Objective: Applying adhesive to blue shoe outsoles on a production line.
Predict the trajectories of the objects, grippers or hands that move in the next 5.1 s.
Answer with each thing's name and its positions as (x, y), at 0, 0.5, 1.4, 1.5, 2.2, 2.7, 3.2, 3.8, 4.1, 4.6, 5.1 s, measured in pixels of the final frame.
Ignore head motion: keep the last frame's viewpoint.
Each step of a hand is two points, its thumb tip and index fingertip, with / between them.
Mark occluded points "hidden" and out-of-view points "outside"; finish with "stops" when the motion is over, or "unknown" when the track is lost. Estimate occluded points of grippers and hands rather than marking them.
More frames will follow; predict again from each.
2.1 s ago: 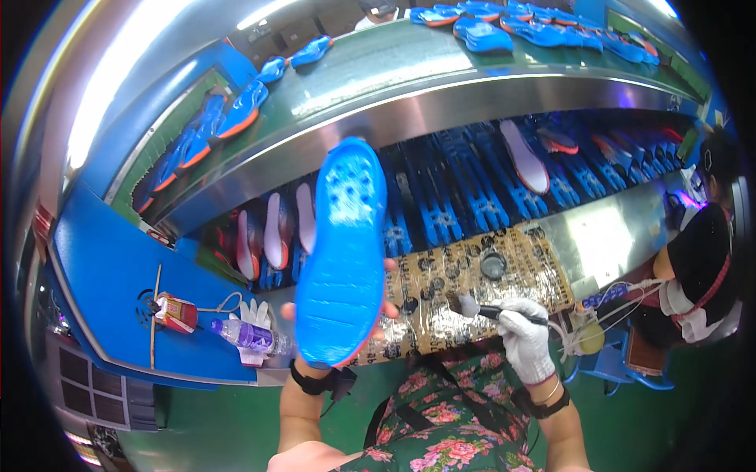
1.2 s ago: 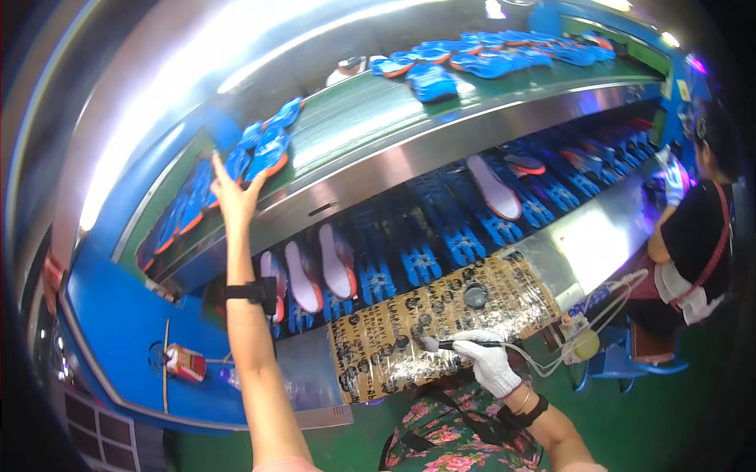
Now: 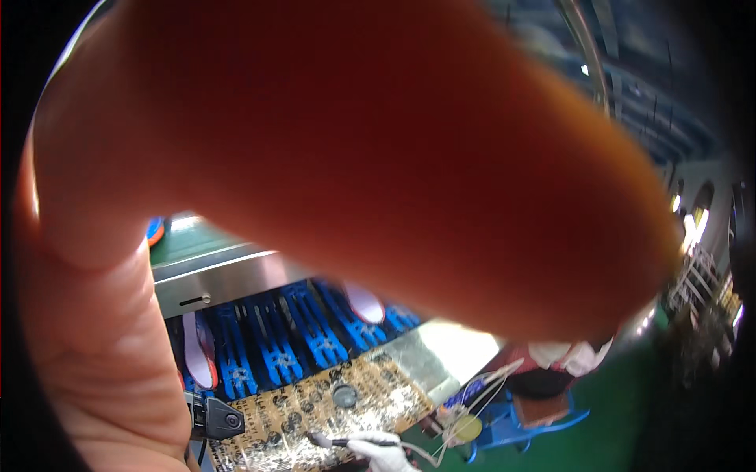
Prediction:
blue shoe outsole with orange edge: (289, 195) (289, 195) (289, 195) (289, 195) (289, 195) (302, 185) (377, 185) (434, 173) (366, 183) (248, 374) (333, 444)
black glue brush with feed tube: (348, 442) (340, 439) hidden hidden hidden (368, 418) (380, 410) (388, 404) (384, 405) (381, 400) (349, 418)
left hand: (185, 151)/(168, 126) (247, 210)/(244, 143) outside/(531, 443) outside/(544, 459) outside (297, 209)/(286, 183) (378, 202)/(372, 181) (406, 179)/(401, 165) (330, 178)/(331, 173) (248, 387)/(265, 360) (282, 433)/(339, 428)
right hand: (356, 445)/(349, 440) (346, 441)/(342, 433) (348, 441)/(346, 432) (351, 439)/(348, 432) (361, 431)/(358, 423) (367, 419)/(364, 411) (381, 411)/(377, 403) (389, 406)/(386, 399) (388, 405)/(386, 398) (384, 399)/(380, 391) (349, 425)/(347, 410)

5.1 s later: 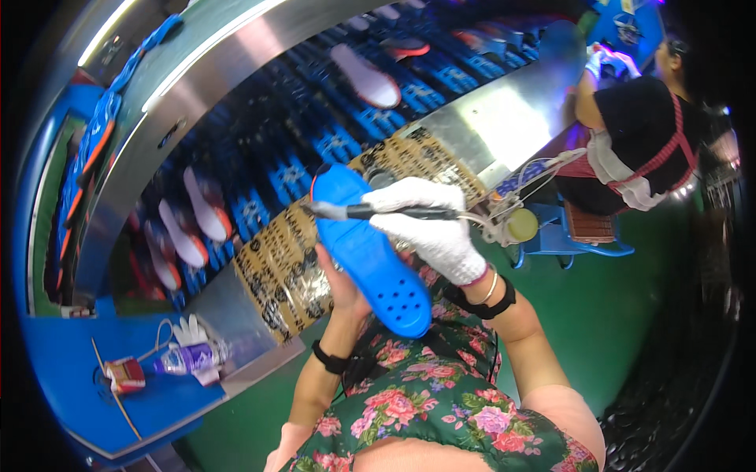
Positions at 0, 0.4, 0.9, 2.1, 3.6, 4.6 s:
blue shoe outsole with orange edge: (369, 250) (365, 244) (361, 247) (333, 234) (300, 216) (348, 212)
black glue brush with feed tube: (378, 211) (373, 210) (372, 230) (358, 272) (375, 271) (368, 297)
left hand: (312, 248)/(374, 227) (306, 250)/(356, 214) (311, 255)/(346, 220) (279, 249)/(344, 213) (255, 223)/(325, 201) (306, 177)/(362, 190)
right hand: (380, 222)/(375, 201) (376, 222)/(372, 203) (371, 248)/(362, 233) (366, 280)/(357, 272) (374, 284)/(373, 274) (374, 306)/(366, 301)

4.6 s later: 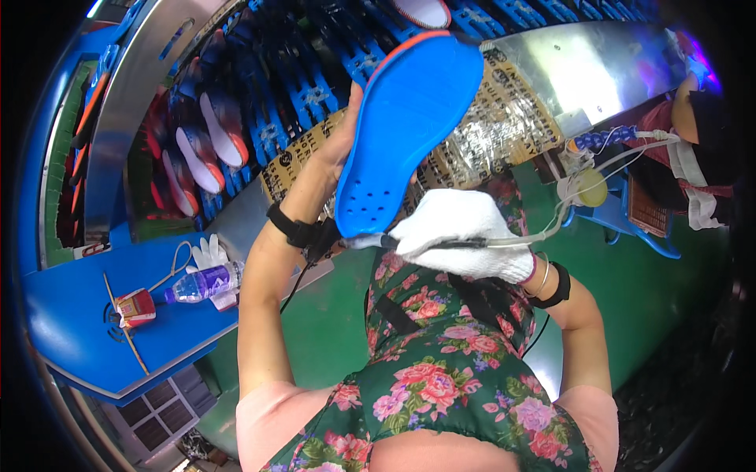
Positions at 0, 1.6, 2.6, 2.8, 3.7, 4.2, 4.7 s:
blue shoe outsole with orange edge: (399, 132) (383, 174) (368, 156) (361, 155) (331, 135) (335, 119) (346, 107)
black glue brush with feed tube: (411, 242) (393, 134) (399, 192) (406, 166) (405, 200) (400, 245) (413, 220)
left hand: (349, 86)/(418, 109) (349, 205)/(405, 172) (335, 187)/(387, 152) (326, 185)/(383, 143) (300, 161)/(382, 120) (291, 153)/(378, 109) (288, 137)/(385, 102)
right hand: (416, 254)/(408, 247) (399, 162)/(385, 137) (402, 208)/(398, 187) (410, 200)/(401, 180) (404, 226)/(399, 217) (402, 257)/(391, 250) (411, 241)/(411, 235)

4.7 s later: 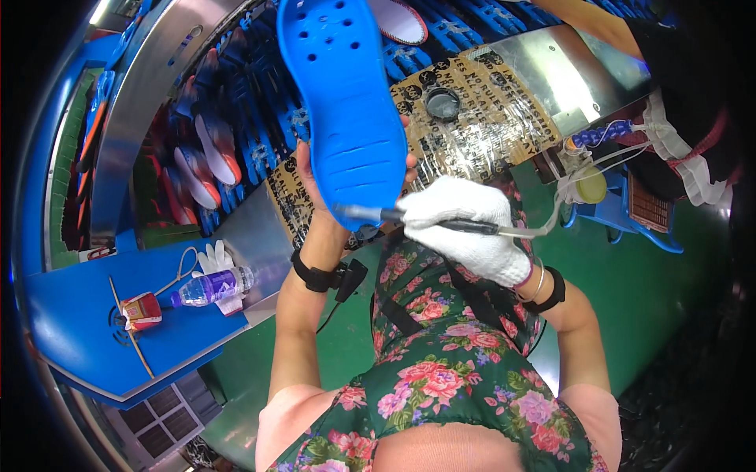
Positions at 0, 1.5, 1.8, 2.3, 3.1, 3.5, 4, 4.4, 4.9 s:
blue shoe outsole with orange edge: (346, 112) (393, 110) (389, 115) (385, 138) hidden hidden outside stops
black glue brush with feed tube: (413, 219) (410, 226) (423, 215) (437, 189) (499, 161) (497, 162) (492, 161) (502, 144) (520, 147)
left hand: (291, 142)/(385, 107) (319, 121)/(410, 118) (328, 125)/(408, 122) (333, 150)/(392, 142) unknown
right hand: (413, 240)/(412, 234) (408, 256)/(405, 245) (424, 228)/(422, 213) (426, 207)/(415, 203) (498, 165)/(493, 150) (496, 164)/(493, 153) (490, 163)/(486, 152) (501, 146)/(496, 134) (517, 149)/(514, 137)

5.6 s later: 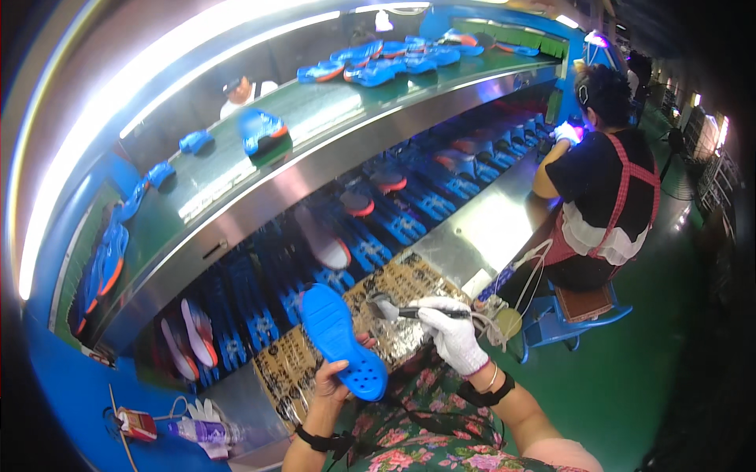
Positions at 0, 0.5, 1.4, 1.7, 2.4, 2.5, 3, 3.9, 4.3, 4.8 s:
blue shoe outsole with orange edge: (343, 342) (362, 359) (350, 355) (350, 357) (338, 352) (336, 352) (322, 340) (335, 331) (360, 344) (324, 325)
black glue brush with feed tube: (421, 313) (372, 339) (350, 360) (353, 360) (357, 373) (365, 371) (365, 370) (374, 394) (370, 401) (396, 346)
left hand: (345, 363)/(351, 330) (315, 360)/(363, 335) (313, 356)/(350, 333) (309, 357)/(347, 338) (295, 350)/(345, 333) (292, 350)/(346, 334) (283, 345)/(340, 331) (288, 318)/(352, 315) (325, 312)/(365, 321) (302, 332)/(318, 313)
right hand: (423, 316)/(418, 304) (374, 346)/(371, 332) (354, 371)/(346, 363) (357, 371)/(347, 362) (363, 385)/(354, 378) (370, 380)/(365, 373) (369, 382)/(360, 373) (379, 403)/(372, 397) (381, 412)/(370, 406) (405, 345)/(401, 338)

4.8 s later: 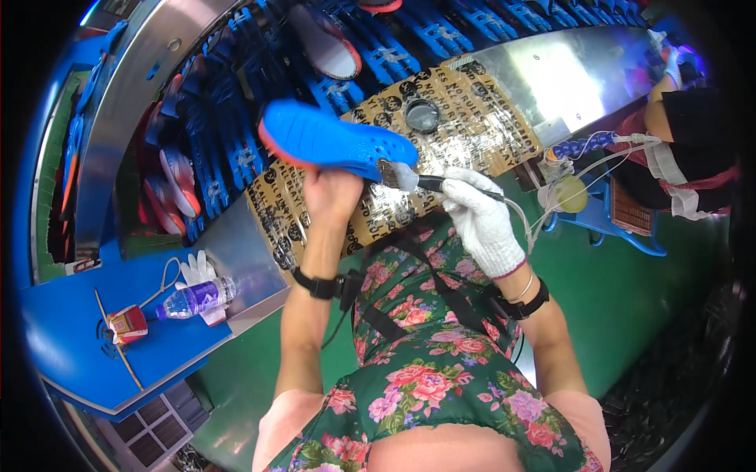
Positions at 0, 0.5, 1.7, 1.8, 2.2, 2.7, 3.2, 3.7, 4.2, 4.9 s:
blue shoe outsole with orange edge: (337, 142) (376, 207) (363, 175) (358, 174) (343, 156) (334, 153) (347, 143) (367, 143) (392, 146) (379, 134)
black glue brush with feed tube: (439, 184) (428, 186) (415, 199) (416, 181) (399, 205) (411, 227) (397, 262) (413, 254) (414, 256) (409, 251)
left hand: (306, 151)/(331, 124) (335, 221)/(387, 191) (334, 189)/(390, 153) (328, 183)/(384, 149) (312, 176)/(378, 135) (299, 167)/(379, 133) (300, 159)/(386, 139) (310, 157)/(397, 144) (331, 151)/(402, 146) (331, 137)/(398, 133)
right hand: (453, 187)/(447, 173) (434, 192)/(429, 177) (416, 214)/(417, 202) (422, 203)/(421, 188) (404, 227)/(396, 220) (407, 241)/(408, 231) (401, 279)/(392, 275) (411, 264)/(412, 259) (421, 273)/(416, 264) (411, 262)/(407, 247)

